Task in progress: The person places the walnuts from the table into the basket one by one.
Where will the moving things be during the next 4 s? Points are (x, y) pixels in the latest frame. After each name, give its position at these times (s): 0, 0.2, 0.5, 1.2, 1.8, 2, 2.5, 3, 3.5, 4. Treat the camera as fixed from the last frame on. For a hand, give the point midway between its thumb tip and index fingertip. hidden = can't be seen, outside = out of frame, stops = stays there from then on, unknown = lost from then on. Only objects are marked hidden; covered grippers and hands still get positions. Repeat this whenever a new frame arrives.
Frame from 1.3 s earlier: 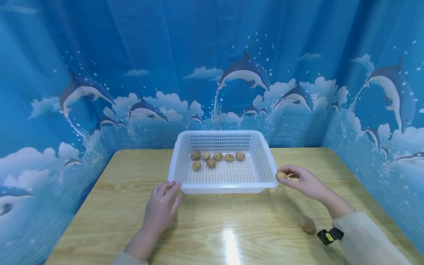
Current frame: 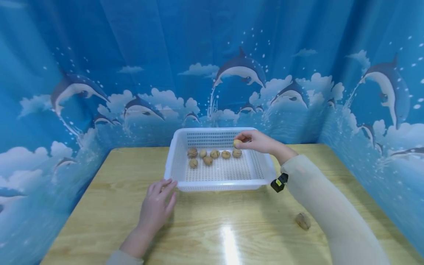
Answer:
small light-brown walnut: (237, 143) (230, 141) (223, 142) (216, 150) (218, 161) stops
right hand: (234, 144) (227, 142) (220, 143) (214, 152) (216, 163) (216, 161) (225, 139) (267, 156) (294, 199) (301, 219)

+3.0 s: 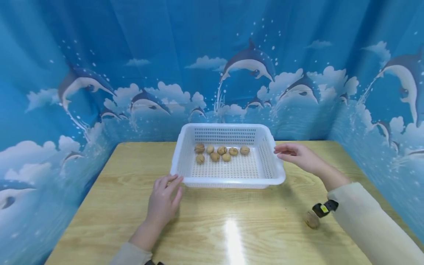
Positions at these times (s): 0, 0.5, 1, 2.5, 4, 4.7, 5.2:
large brown walnut: (312, 219) (312, 219) (311, 219) (269, 159) (237, 122) (236, 148) (237, 155)
left hand: (181, 183) (182, 183) (184, 182) (185, 191) stops
right hand: (275, 152) (303, 198) (310, 218) (269, 158) (238, 120) (236, 146) (235, 154)

